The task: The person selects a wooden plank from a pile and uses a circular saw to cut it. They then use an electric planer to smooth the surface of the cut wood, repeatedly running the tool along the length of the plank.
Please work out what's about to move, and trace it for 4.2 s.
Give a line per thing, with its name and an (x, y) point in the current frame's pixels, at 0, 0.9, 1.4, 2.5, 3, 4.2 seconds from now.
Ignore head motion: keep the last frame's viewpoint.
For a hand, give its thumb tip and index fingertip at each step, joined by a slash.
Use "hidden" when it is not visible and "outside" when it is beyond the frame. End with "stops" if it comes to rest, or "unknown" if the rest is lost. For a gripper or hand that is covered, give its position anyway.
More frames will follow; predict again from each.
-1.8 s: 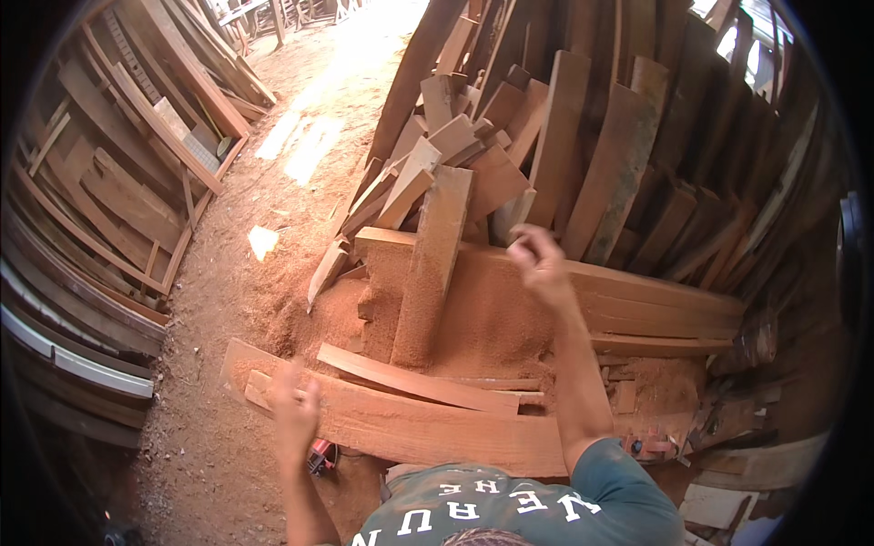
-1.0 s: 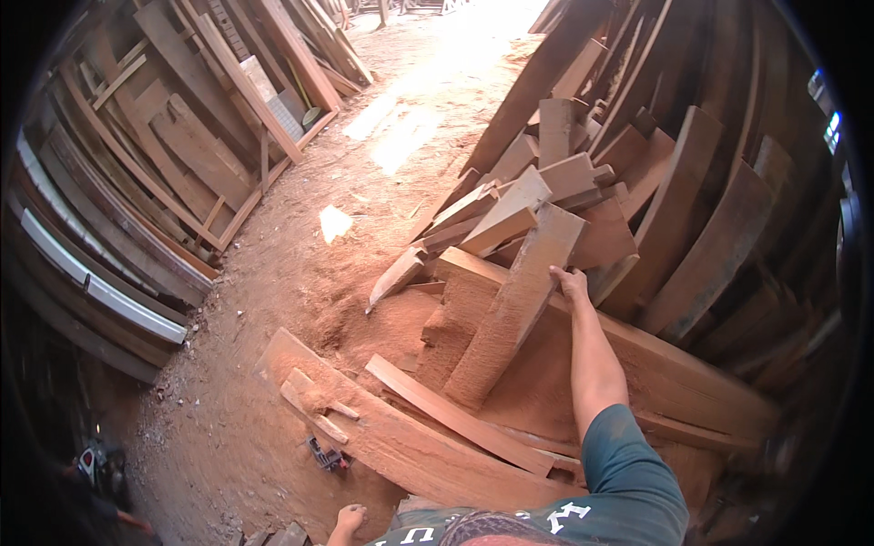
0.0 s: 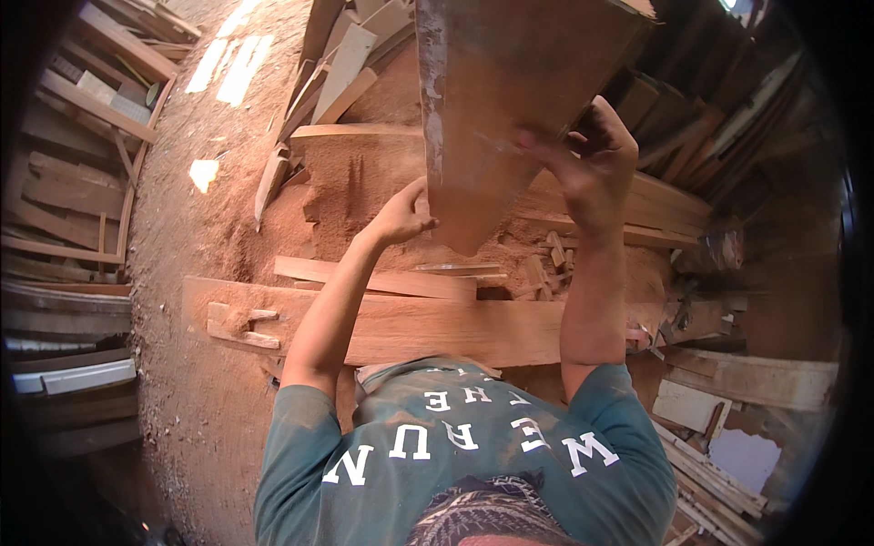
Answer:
wooden plank with white paint marks: (498, 116) (448, 315) (449, 325) (443, 335) (447, 329) (400, 306)
left hand: (441, 220)/(439, 181) (421, 321)/(421, 314) (414, 335)/(416, 321) (410, 349)/(413, 333) (428, 331)/(425, 319) (402, 382)/(383, 380)
right hand: (523, 132)/(544, 101) (539, 326)/(537, 318) (556, 342)/(579, 319) (557, 348)/(562, 332) (567, 334)/(567, 318) (514, 310)/(519, 288)

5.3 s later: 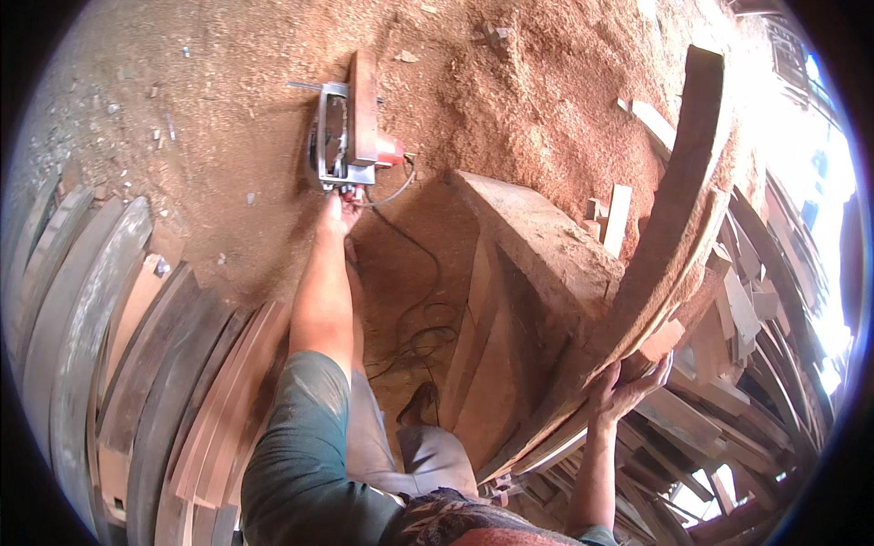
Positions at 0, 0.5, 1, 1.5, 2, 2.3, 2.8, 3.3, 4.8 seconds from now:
red and grey circular saw: (350, 139) (343, 154) (426, 477) (471, 524) (467, 526) (466, 523) (476, 524) (510, 541) (551, 512)
wooden saw guide fence with metal rod: (363, 106) (384, 136) (441, 384) (484, 542) outside outside outside outside (571, 496)
left hand: (336, 182)/(349, 185) (330, 178)/(326, 173) (408, 426)/(399, 407) (432, 517)/(424, 506) (445, 499)/(436, 497) (457, 499)/(434, 490) (477, 507)/(471, 505) (509, 510)/(512, 509) (570, 451)/(571, 433)
right hand: (616, 359)/(671, 355) (610, 354)/(661, 344) (432, 486)/(450, 454) (449, 523)/(448, 508) outside/(457, 542) outside outside/(472, 542) outside/(506, 539) (540, 500)/(543, 498)

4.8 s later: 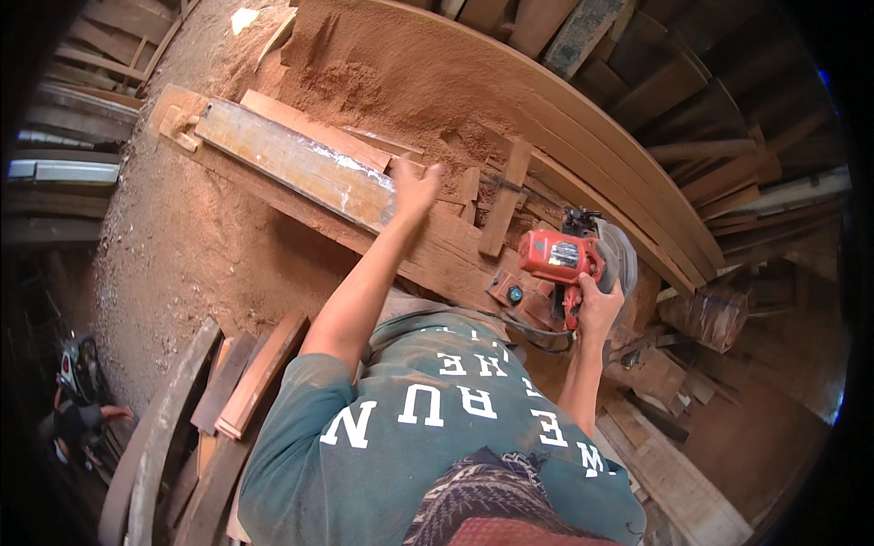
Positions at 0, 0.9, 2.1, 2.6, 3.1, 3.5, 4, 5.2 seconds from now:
wooden plank with white paint marks: (298, 161) (316, 165) (319, 164) (338, 169) (360, 174) (361, 170) (331, 164) (301, 160)
red and grey circular saw: (579, 262) (520, 225) (469, 222) (438, 236) (437, 241) (433, 243) (427, 240) (407, 232)
left hand: (440, 164)/(407, 154) (360, 200)/(315, 205) (311, 152)/(266, 174) (303, 159)/(272, 174) (305, 156)/(275, 172) (305, 155)/(275, 172) (307, 159)/(273, 172) (299, 175)/(266, 180)
right hand: (584, 269)/(592, 262) (525, 246)/(530, 231) (479, 243)/(482, 227) (454, 260)/(454, 245) (456, 265)/(458, 256) (453, 263)/(454, 255) (445, 266)/(447, 259) (424, 266)/(423, 256)

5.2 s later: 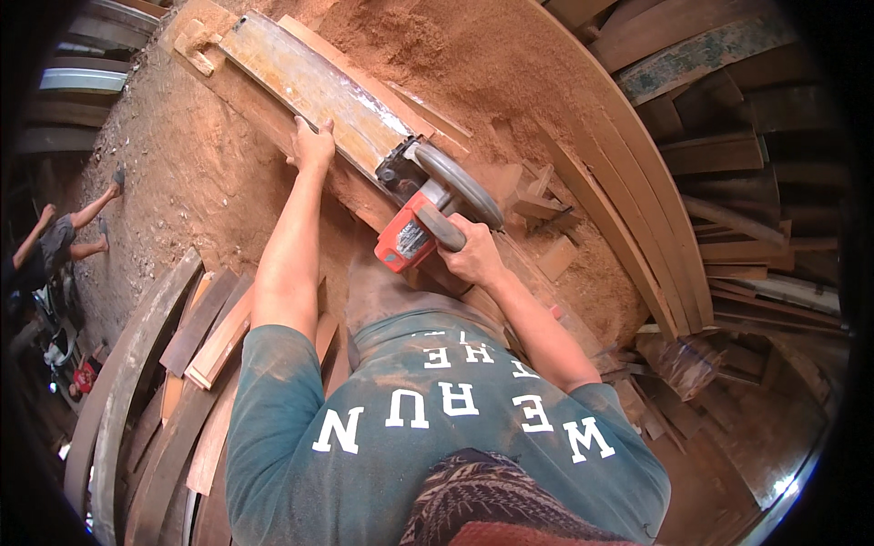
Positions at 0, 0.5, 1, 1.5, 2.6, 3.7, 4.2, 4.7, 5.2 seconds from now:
wooden plank with white paint marks: (335, 106) (339, 105) (349, 110) (360, 123) (374, 123) (429, 174) (505, 224) stops
red and grey circular saw: (432, 205) (430, 204) (432, 201) (429, 200) (429, 195) (431, 190) (428, 184) stops
left hand: (330, 120)/(294, 117) (342, 129)/(303, 125) (324, 120)/(290, 106) (337, 132)/(299, 117) (319, 113)/(276, 95) (328, 127)/(293, 110) (331, 132)/(316, 122) (313, 236)/(306, 228) (327, 310)/(326, 312)
right hand: (439, 243)/(441, 232) (438, 241)/(438, 227) (437, 238)/(438, 226) (435, 235)/(436, 222) (438, 228)/(437, 216) (434, 223)/(436, 214) (433, 215)/(433, 202) (430, 211)/(427, 196) (430, 206)/(428, 193)

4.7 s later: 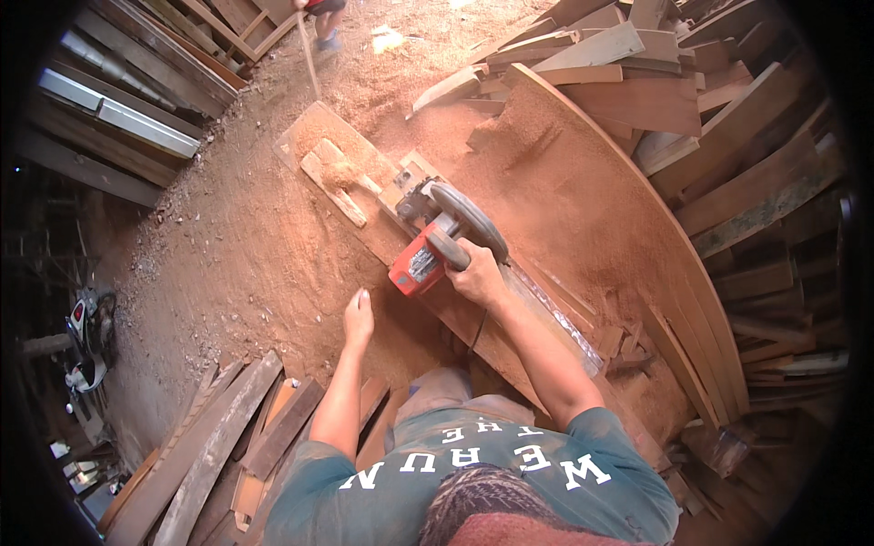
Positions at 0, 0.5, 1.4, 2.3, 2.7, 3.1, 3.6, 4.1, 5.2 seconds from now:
wooden plank with white paint marks: (512, 284) (512, 284) (512, 284) (512, 284) (512, 284) (512, 284) hidden hidden (540, 291)
red and grey circular saw: (442, 235) (441, 236) (438, 230) (437, 212) (345, 265) (316, 300) (343, 231) (363, 258) (363, 258)
left hand: (363, 293)/(361, 290) (364, 373)/(363, 379) (381, 389)/(377, 388) (386, 388)/(381, 389) (399, 384)/(389, 385) (401, 395)/(383, 395) (399, 413)/(382, 413) (402, 414)/(384, 413) (402, 363)/(393, 354)
right hand: (447, 264)/(446, 252) (447, 260)/(446, 250) (439, 248)/(437, 237) (446, 242)/(443, 226) (376, 301)/(363, 279) (330, 306)/(324, 298) (351, 246)/(342, 242) (377, 287)/(375, 283) (567, 322)/(582, 303)

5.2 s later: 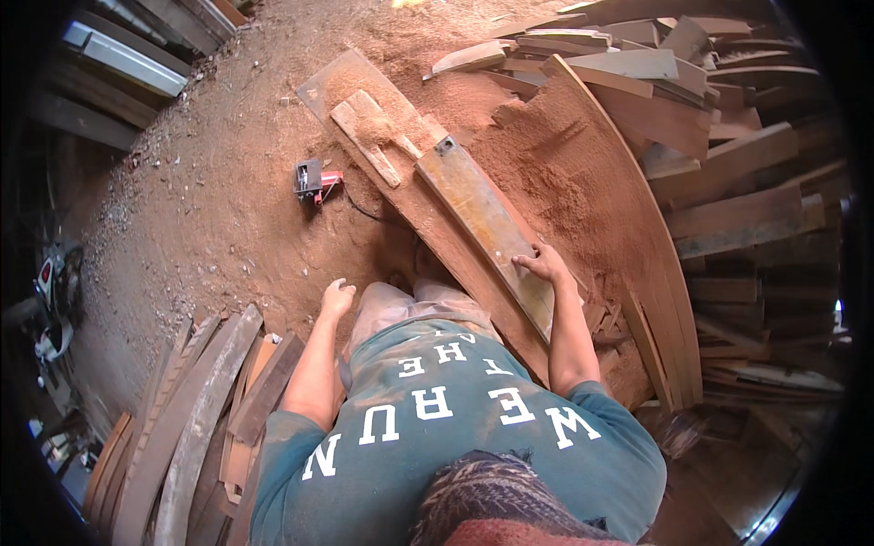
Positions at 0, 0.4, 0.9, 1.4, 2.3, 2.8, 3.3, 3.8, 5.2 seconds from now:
wooden plank with white paint marks: (492, 232) (471, 231) (454, 211) (481, 260) stops
red electric planer with blue knob: hidden hidden hidden (596, 422) (596, 422) (596, 405) (590, 401) (547, 380) (514, 389)
small white stick: hidden hidden hidden hidden hidden hidden hidden (621, 451) (584, 430)
left hand: (352, 287)/(341, 279) (347, 304)/(338, 297) (332, 328)/(323, 322) (338, 330)/(331, 325) (396, 346)/(385, 334) (397, 410)/(394, 407) (411, 397)/(411, 399) (549, 413)/(541, 399) (510, 407)/(521, 399)
right hand: (514, 262)/(528, 250) (501, 291)/(516, 274) (486, 264)/(498, 249) (528, 259)/(536, 255) (583, 339)/(587, 336) (607, 401)/(625, 395) (607, 429)/(612, 416) (587, 420)/(592, 405) (566, 411)/(564, 400)

